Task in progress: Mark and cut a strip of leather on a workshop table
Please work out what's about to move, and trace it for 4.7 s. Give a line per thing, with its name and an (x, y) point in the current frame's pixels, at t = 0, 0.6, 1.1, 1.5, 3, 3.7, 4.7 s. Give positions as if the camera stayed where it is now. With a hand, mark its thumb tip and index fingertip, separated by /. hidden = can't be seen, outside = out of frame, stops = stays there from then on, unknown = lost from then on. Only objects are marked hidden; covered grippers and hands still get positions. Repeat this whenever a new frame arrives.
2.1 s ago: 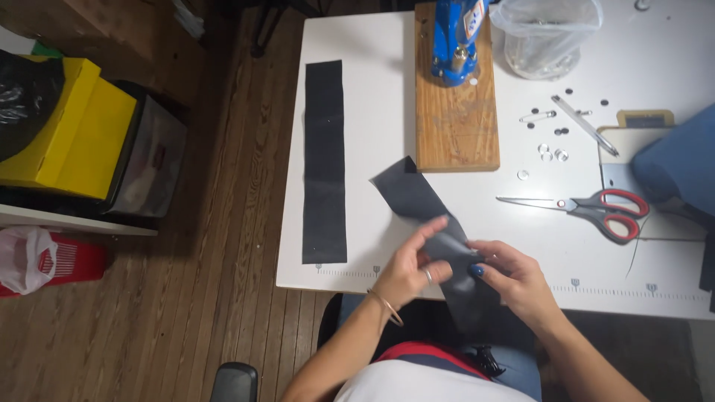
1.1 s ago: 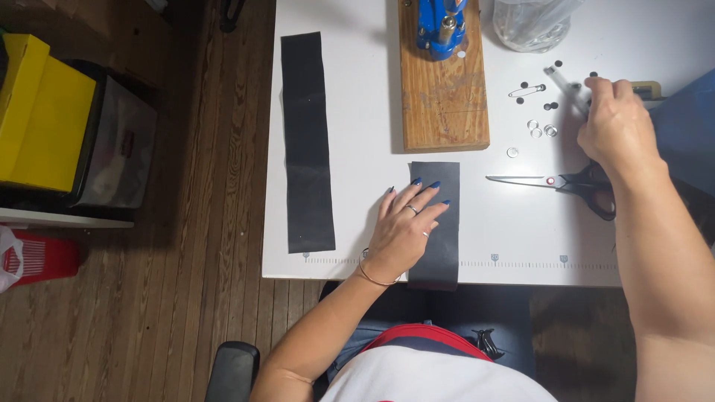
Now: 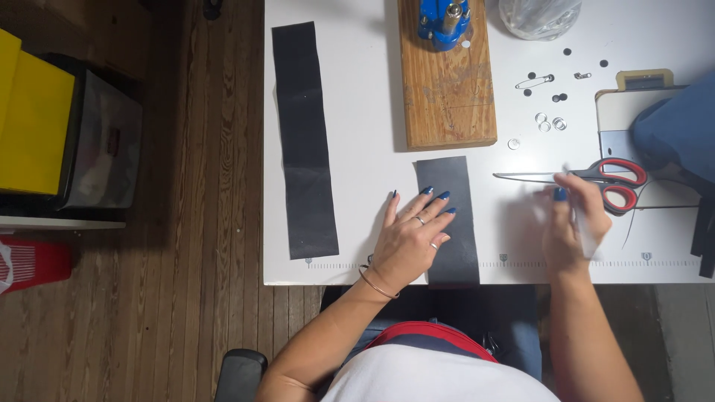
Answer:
black leather strip: (451, 237) (462, 235) (427, 250) stops
clear ballpoint pen: (579, 218) (549, 171) (514, 291) (526, 306) (597, 90) (515, 84) hidden
silver ring washer: (513, 143) (513, 143) (507, 210) (503, 268) hidden (539, 132) (539, 132)
clear plastic bag of grommets: (540, 16) (540, 16) (540, 16) (540, 16) (540, 16) (541, 2) outside
left hand: (443, 235)/(451, 217) (458, 240)/(462, 214) (421, 261)/(424, 231) (422, 260)/(429, 231) stops
right hand: (557, 189)/(558, 176) (507, 187)/(518, 166) (496, 287)/(489, 270) (507, 289)/(504, 287) (576, 83)/(580, 72) (539, 66)/(510, 46) (527, 6)/(528, 4)

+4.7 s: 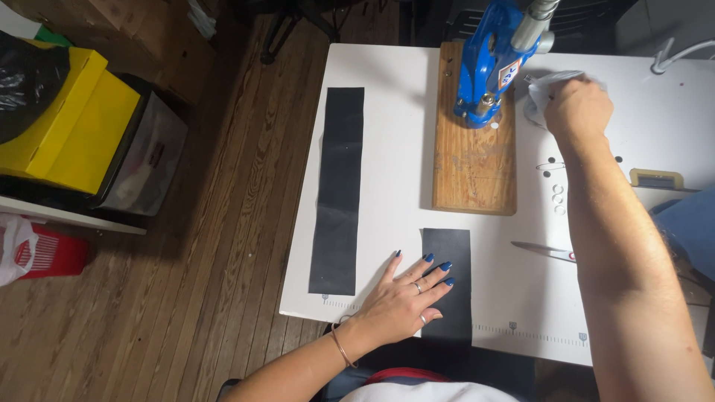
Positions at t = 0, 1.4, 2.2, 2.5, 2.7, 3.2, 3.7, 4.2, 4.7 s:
black leather strip: (448, 301) (448, 301) (460, 298) (452, 288) (458, 278) (449, 276) (474, 263) (468, 262) (470, 269)
clear ballpoint pen: hidden (509, 273) (554, 261) stops
silver metal grommet: hidden (481, 257) (494, 254) stops
clear plastic bag of grommets: (555, 97) (569, 133) stops
red and grey scissors: (567, 256) (567, 256) (594, 262) stops
left hand: (439, 312)/(449, 287) (450, 313)/(458, 286) (457, 256)/(452, 224) (455, 231)/(451, 220) (467, 212)/(462, 202) (452, 186)/(449, 182) (459, 206)/(470, 192) (474, 236)/(477, 200) (470, 236)/(479, 214)
right hand: (555, 100)/(555, 98) (508, 269)/(506, 259) (489, 284)/(495, 255) (480, 357)/(460, 326) (462, 345)/(451, 322) (466, 353)/(434, 342) (501, 249)/(492, 263) (487, 237)/(480, 256) (489, 243)/(484, 263)

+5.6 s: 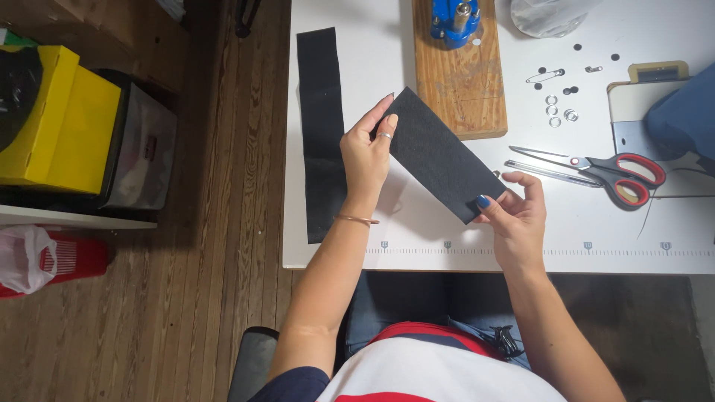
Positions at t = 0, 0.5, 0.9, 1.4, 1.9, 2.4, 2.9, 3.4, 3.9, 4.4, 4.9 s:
black leather strip: (442, 156) (432, 161) (437, 156) (454, 127) (448, 139) (458, 151) (457, 177) stops
silver metal grommet: (496, 174) (496, 174) (496, 174) (496, 174) (496, 174) (496, 174) (496, 174) (500, 262) (461, 195) stops
left hand: (392, 118)/(389, 98) (383, 123)/(378, 104) (408, 105)/(411, 86) (436, 79)/(446, 61) (429, 170)/(441, 154) (418, 174)/(445, 158) (443, 220)/(444, 183) (448, 224)/(445, 186) stops
right hand: (483, 196)/(503, 178) (472, 204)/(485, 175) (458, 216)/(473, 186) (476, 172)/(485, 170) (476, 215)/(470, 226) (467, 213)/(472, 188) (529, 215)/(506, 195) (498, 274)/(503, 263) (465, 196)/(466, 192) (468, 204)/(467, 187) (464, 199)/(460, 188)

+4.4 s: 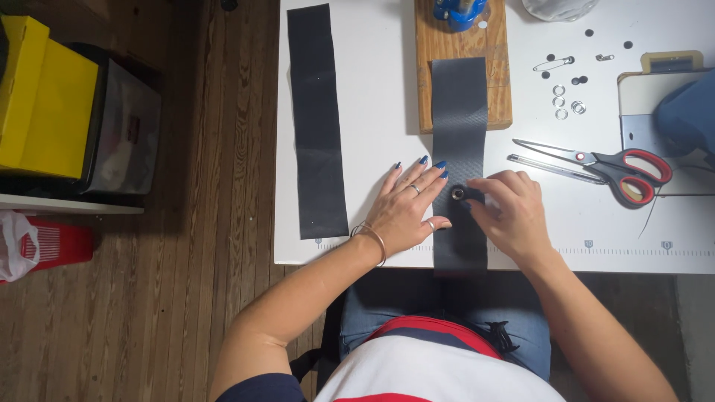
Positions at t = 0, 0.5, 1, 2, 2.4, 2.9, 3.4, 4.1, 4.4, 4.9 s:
clear ballpoint pen: (555, 169) (555, 169) (555, 169) (551, 156) (564, 166) (488, 181) (483, 185) (481, 256) (477, 262) (480, 274)
silver metal grommet: (457, 193) (459, 189) (464, 189) (462, 188) (461, 190) (460, 192) (450, 187) (435, 180) (443, 185) (456, 194)
left hand: (451, 222)/(445, 178) (451, 221)/(446, 179) (451, 231)/(474, 202) (452, 229)/(468, 198) (451, 231)/(466, 200) (455, 233)/(467, 200) (455, 232)/(467, 199) (438, 218)/(444, 189) (451, 221)/(459, 192) (449, 204)/(453, 185)
right hand: (471, 199)/(471, 182) (466, 194)/(463, 183) (606, 180)/(590, 165) (582, 184)/(571, 158) (541, 178)/(538, 170) (480, 183)/(473, 177) (474, 186)/(465, 186) (470, 264)/(462, 243) (467, 267)/(457, 251) (468, 280)/(461, 264)

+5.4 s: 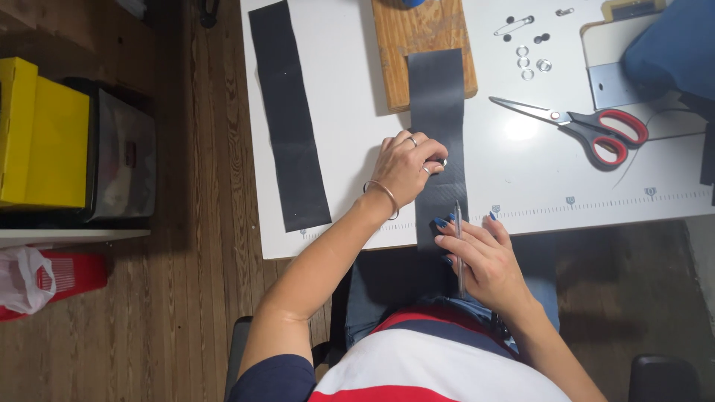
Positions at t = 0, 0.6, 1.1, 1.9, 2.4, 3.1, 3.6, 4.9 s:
clear ballpoint pen: (459, 248) (461, 249) (459, 249) (479, 231) stops
large safety pin: (514, 26) (514, 26) (514, 26) (514, 26) (514, 26) (514, 26) hidden (434, 184)
left hand: (442, 165)/(441, 160) (439, 157)/(440, 146) (438, 160)/(435, 151) (436, 164)/(432, 156) (427, 144)/(427, 143) (471, 93)/(472, 85) (516, 21)/(518, 11) (414, 227)/(432, 193)
right hand: (449, 255)/(438, 243) (449, 256)/(440, 243) (455, 252)/(439, 243) (451, 234)/(456, 216) (456, 231)/(459, 218) (459, 230)/(461, 218) (463, 229)/(466, 220) (459, 234)/(463, 222)

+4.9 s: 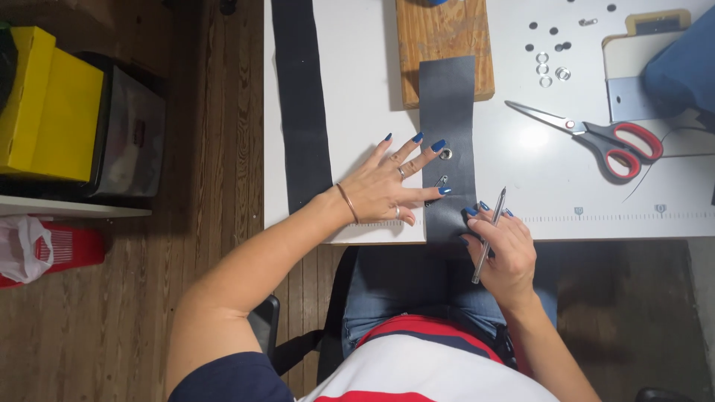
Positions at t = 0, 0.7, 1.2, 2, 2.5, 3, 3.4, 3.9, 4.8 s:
large safety pin: (442, 182) (441, 187) (446, 177) (452, 177) (448, 168) stops
left hand: (419, 223)/(440, 192) (444, 190)/(453, 172) (452, 188)/(459, 161) (452, 180)/(460, 149) (438, 204)/(452, 181) stops

